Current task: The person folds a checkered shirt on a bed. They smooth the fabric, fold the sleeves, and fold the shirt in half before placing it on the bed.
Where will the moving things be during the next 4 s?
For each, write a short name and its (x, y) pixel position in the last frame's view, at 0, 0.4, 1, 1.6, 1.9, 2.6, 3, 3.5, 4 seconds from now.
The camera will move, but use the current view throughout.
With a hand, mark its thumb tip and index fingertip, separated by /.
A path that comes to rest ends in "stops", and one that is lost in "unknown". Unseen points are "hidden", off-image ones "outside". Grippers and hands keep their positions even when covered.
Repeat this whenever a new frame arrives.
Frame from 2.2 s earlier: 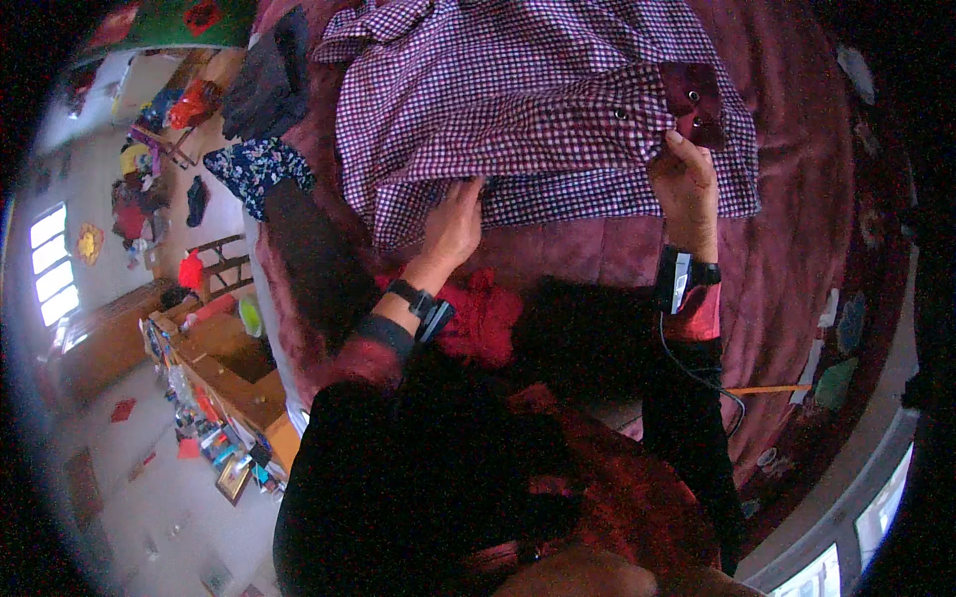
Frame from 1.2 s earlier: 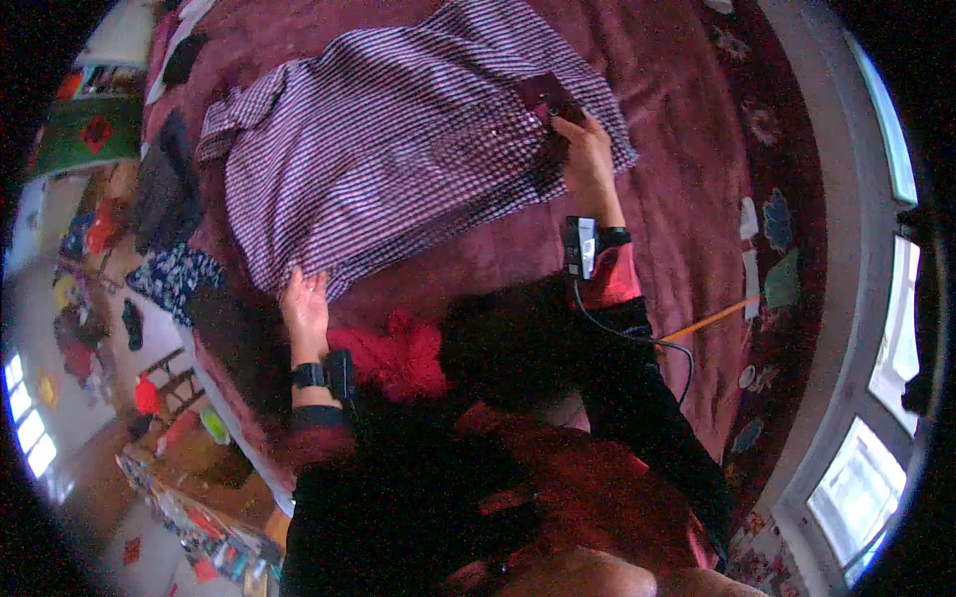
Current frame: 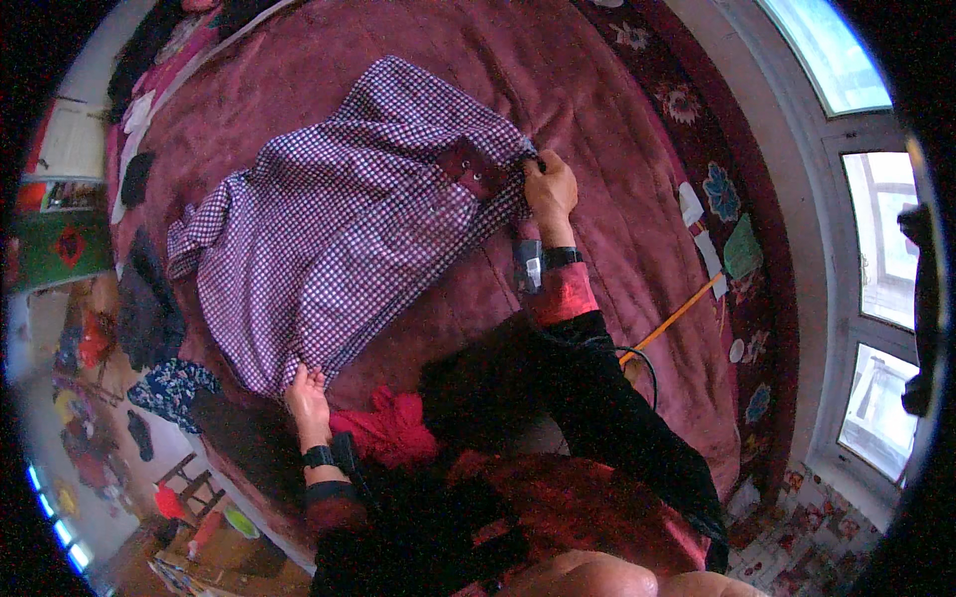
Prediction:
left hand: (299, 361)/(303, 361) (299, 357)/(305, 359) (297, 380)/(292, 364) (312, 395)/(300, 369) (265, 432)/(262, 433) (282, 456)/(282, 470) (281, 453)/(283, 467) (279, 449)/(281, 465) (309, 421)/(305, 426)
right hand: (527, 160)/(535, 157) (525, 163)/(539, 161) (538, 168)/(548, 164) (548, 172)/(555, 182) (559, 175)/(559, 179) (547, 198)/(553, 193) (564, 198)/(570, 191) (502, 161)/(506, 154) (504, 155)/(511, 150)

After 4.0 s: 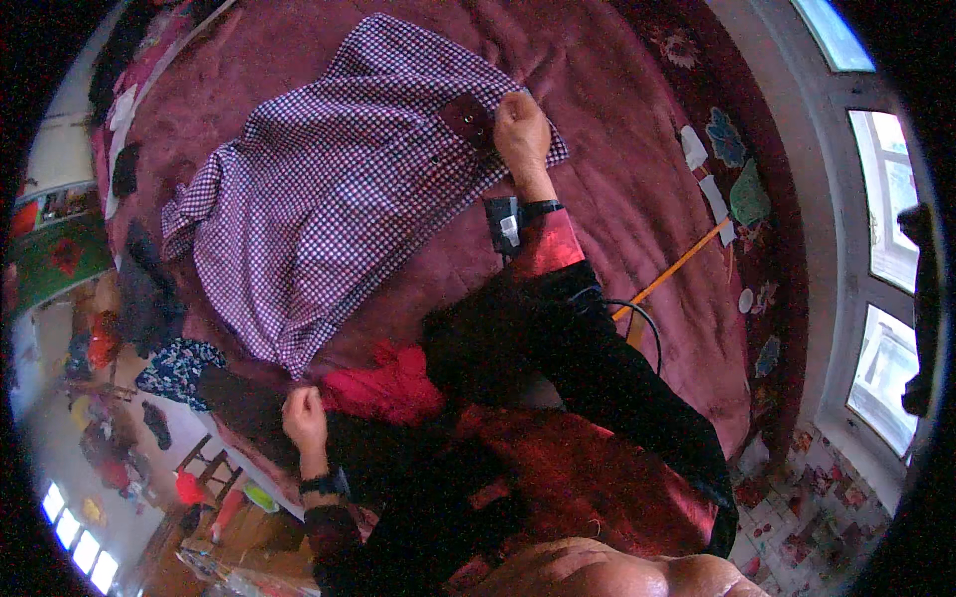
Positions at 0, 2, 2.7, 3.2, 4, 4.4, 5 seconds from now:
left hand: (315, 385)/(312, 390) (413, 304)/(410, 296) (413, 302)/(410, 296) (411, 302)/(409, 297) (412, 302)/(410, 296) (413, 301)/(411, 294) (418, 298)/(419, 290)
right hand: (500, 101)/(507, 95) (544, 157)/(543, 153) (570, 149)/(573, 138) (533, 121)/(533, 115) (551, 123)/(559, 119) (510, 122)/(522, 123) (503, 124)/(508, 106)

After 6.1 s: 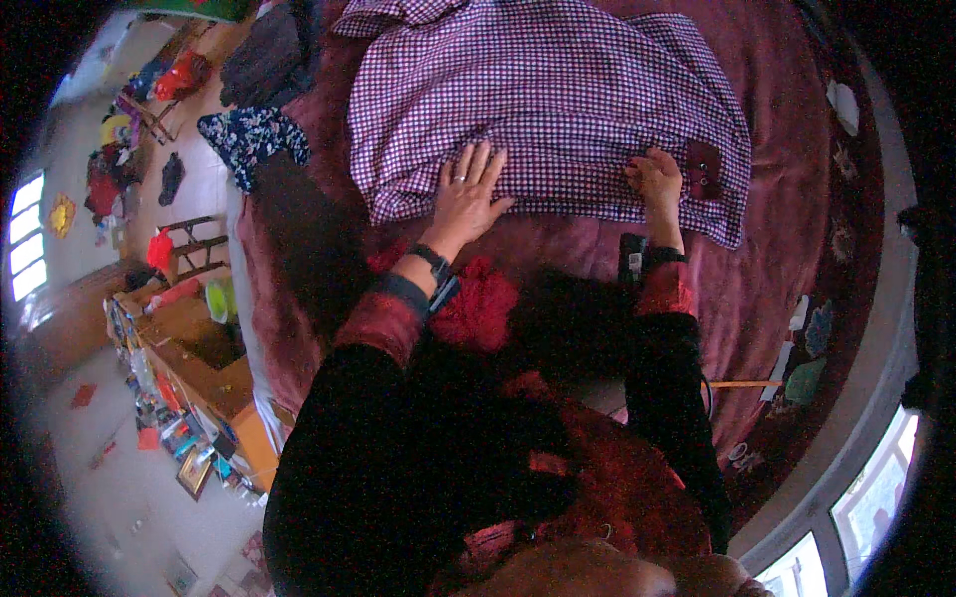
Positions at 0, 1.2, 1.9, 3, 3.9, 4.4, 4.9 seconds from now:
purple and white checkered shirt: (538, 119) (544, 104) (541, 111) (527, 109) (536, 198) (502, 179) (519, 139)
left hand: (511, 198)/(504, 149) (419, 150)/(407, 150) (462, 217)/(462, 168) (469, 281)/(464, 269) (460, 260)/(450, 248) (420, 251)/(408, 216) (376, 186)/(355, 188)
right hand: (640, 156)/(646, 148) (638, 156)/(644, 149) (638, 155)/(644, 148) (644, 172)/(653, 157) (505, 287)/(506, 243) (523, 305)/(528, 274) (513, 276)/(517, 256)

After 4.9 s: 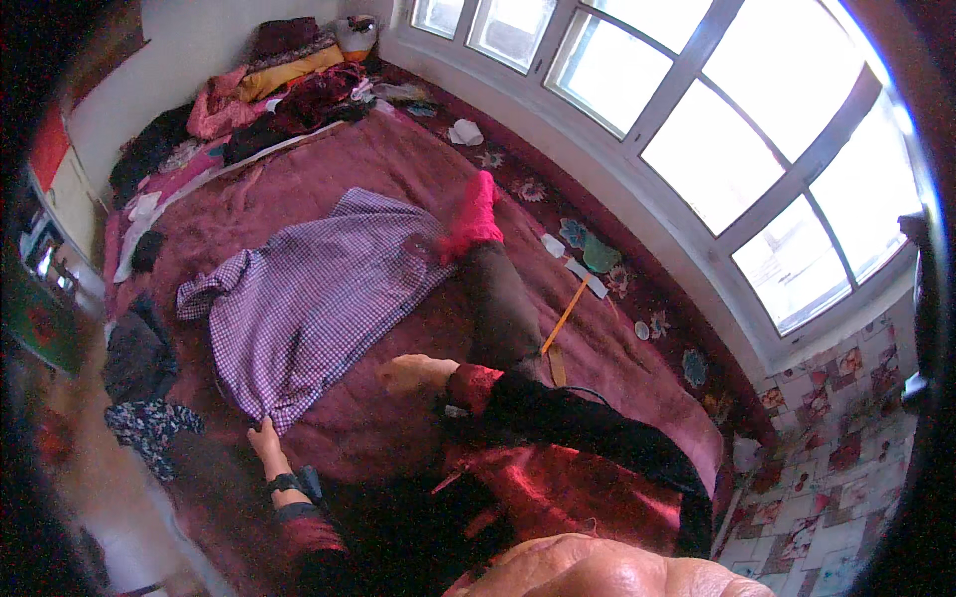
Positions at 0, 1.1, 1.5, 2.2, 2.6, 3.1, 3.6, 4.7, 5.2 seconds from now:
purple and white checkered shirt: (321, 298) (313, 298) (333, 301) (348, 308) (332, 339) (333, 335) (340, 353) (343, 333) (320, 369)
left hand: (264, 401)/(251, 424) (283, 401)/(278, 408) (306, 416)/(310, 423) (344, 452)/(349, 475) (286, 388)/(280, 386) (283, 412)/(249, 416) (272, 442)/(262, 443) (290, 446)/(281, 447) (295, 439)/(279, 439)
right hand: (385, 393)/(377, 384) (332, 404)/(333, 385) (332, 425)/(339, 422) (365, 435)/(365, 429) (393, 453)/(392, 447) (392, 457)/(397, 455) (391, 461)/(392, 450) (399, 268)/(397, 261) (354, 344)/(353, 326)

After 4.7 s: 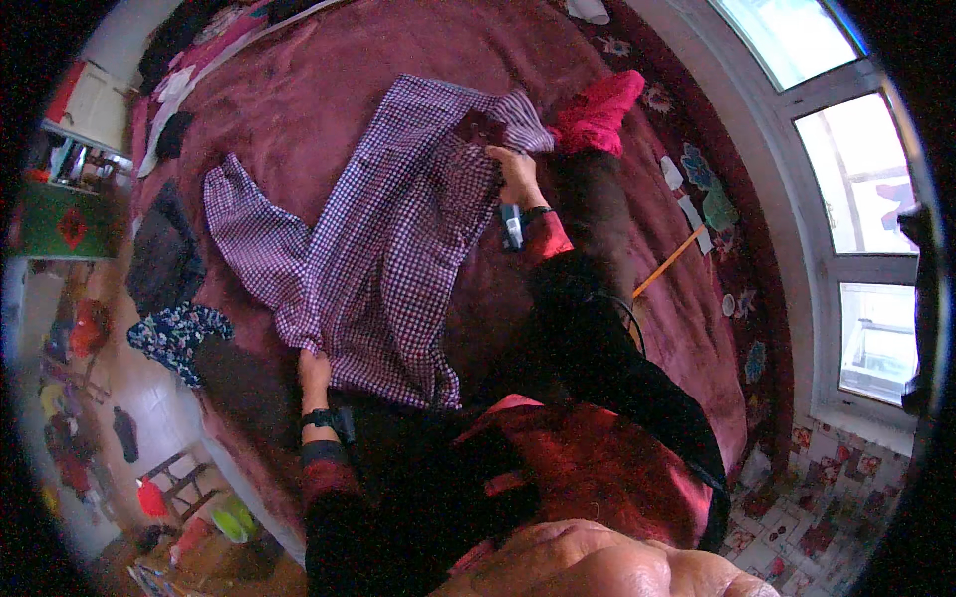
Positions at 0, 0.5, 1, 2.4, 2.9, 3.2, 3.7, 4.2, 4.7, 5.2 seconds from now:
purple and white checkered shirt: (396, 239) (364, 275) (357, 276) (374, 277) (381, 335) (391, 386) (383, 361) (381, 334) (386, 334) (380, 327)
left hand: (323, 347)/(314, 345) (329, 341)/(313, 336) (329, 342)/(317, 332) (436, 342)/(433, 322) (354, 361)/(309, 325) (338, 372)/(299, 307) (294, 344)/(287, 330) (249, 329)/(239, 317) (217, 324)/(204, 309) (217, 332)/(201, 312)
right hand: (481, 156)/(480, 146) (408, 249)/(410, 226) (417, 293)/(391, 276) (344, 189)/(331, 154) (353, 295)/(326, 273) (372, 359)/(333, 347) (410, 262)/(396, 234) (467, 321)/(471, 294) (472, 342)/(462, 315) (469, 304)/(469, 297)

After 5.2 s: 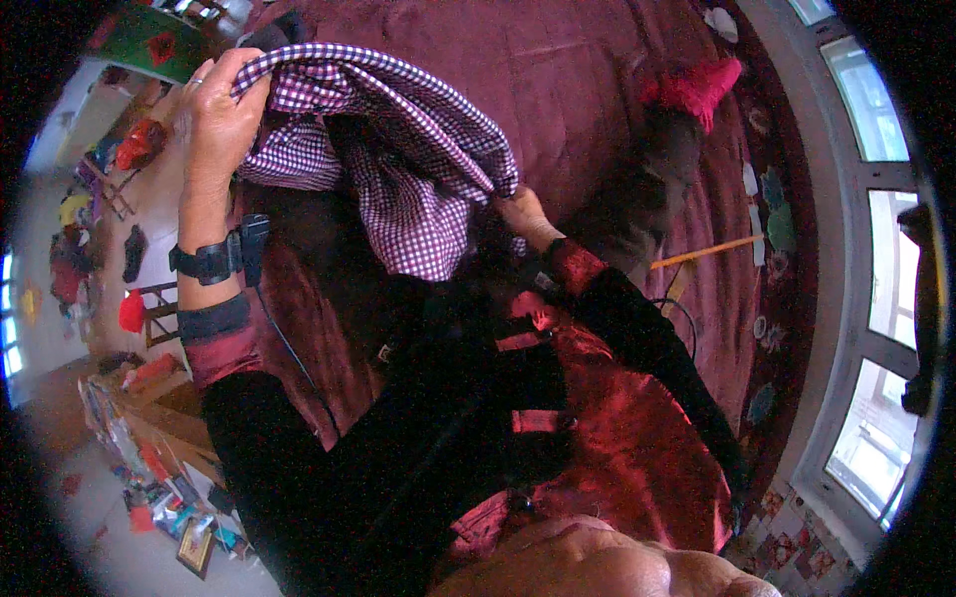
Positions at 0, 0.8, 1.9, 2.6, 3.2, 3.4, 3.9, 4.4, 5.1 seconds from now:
purple and white checkered shirt: (396, 152) (293, 195) (417, 93) (402, 72) (409, 90) (410, 96) (404, 93) (399, 104) (416, 112)
left hand: (258, 72)/(254, 52) (94, 292)/(89, 282) (332, 163)/(329, 160) (410, 141)/(406, 143) (505, 223)/(517, 205) (438, 196)/(442, 185) (296, 159)/(273, 158) (281, 171)/(279, 160) (361, 172)/(360, 164)
right hand: (491, 192)/(494, 189) (797, 149)/(805, 118) (524, 135)/(534, 139) (495, 127)/(489, 134) (527, 174)/(525, 167) (574, 158)/(572, 148) (580, 172)/(581, 156) (571, 168)/(575, 159) (574, 168)/(572, 158)

